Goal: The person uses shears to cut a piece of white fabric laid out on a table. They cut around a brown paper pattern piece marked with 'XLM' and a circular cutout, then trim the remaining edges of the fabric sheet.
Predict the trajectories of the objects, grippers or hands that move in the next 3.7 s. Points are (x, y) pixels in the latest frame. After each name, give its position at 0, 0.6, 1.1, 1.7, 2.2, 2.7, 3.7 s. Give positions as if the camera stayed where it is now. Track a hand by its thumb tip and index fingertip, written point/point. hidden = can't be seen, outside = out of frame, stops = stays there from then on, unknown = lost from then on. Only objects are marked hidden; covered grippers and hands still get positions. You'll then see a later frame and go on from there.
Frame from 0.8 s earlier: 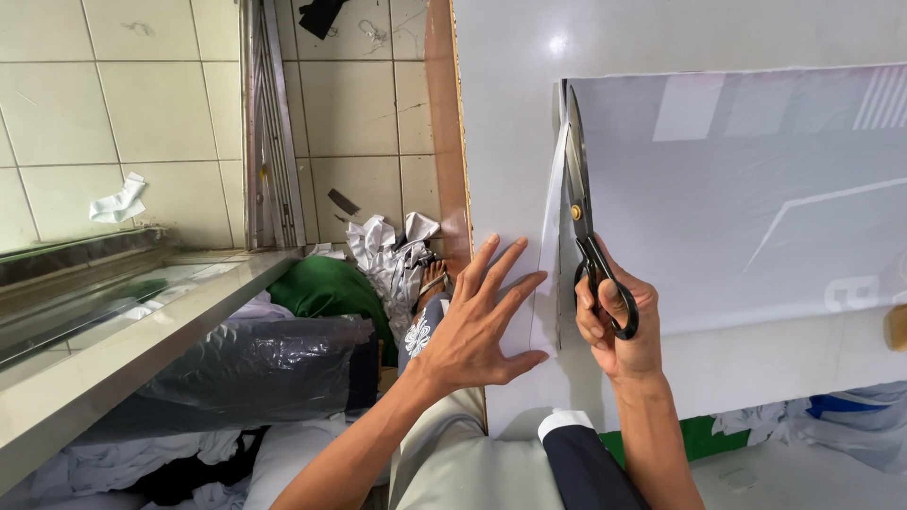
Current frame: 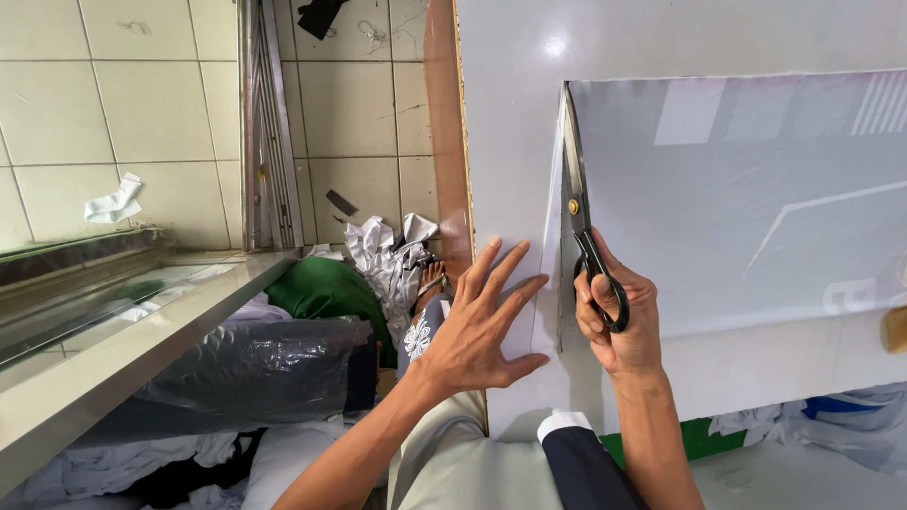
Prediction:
black-handled shears: (578, 221) (562, 226) (738, 404) outside outside outside outside
brown paper pattern piece: (896, 329) (896, 329) (896, 329) (896, 329) (896, 329) outside outside
thin white fabric strip: (551, 220) (543, 238) hidden hidden hidden hidden hidden
left hand: (543, 358)/(547, 279) (537, 349)/(539, 306) (443, 293)/(455, 291) (791, 424)/(808, 421) outside outside outside
right hand: (597, 276)/(589, 233) (573, 281)/(573, 241) (693, 456)/(736, 415) outside/(833, 492) outside outside outside

